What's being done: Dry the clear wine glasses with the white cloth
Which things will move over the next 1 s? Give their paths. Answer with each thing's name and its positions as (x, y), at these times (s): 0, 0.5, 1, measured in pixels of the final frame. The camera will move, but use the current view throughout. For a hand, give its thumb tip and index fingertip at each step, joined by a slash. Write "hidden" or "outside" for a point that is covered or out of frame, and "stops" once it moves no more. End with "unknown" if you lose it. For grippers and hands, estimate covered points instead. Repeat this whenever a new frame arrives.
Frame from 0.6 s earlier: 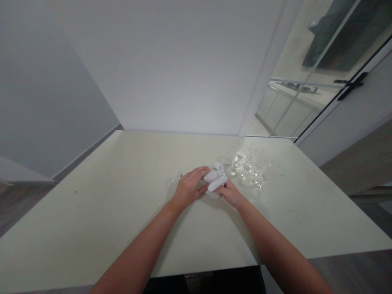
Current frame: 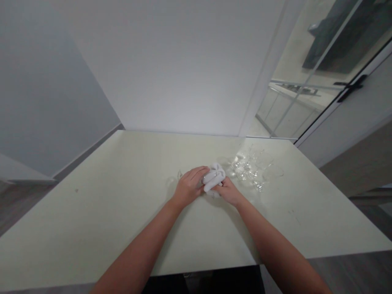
right hand: (209, 187)/(206, 183) (208, 187)/(206, 186) (218, 175)/(215, 173)

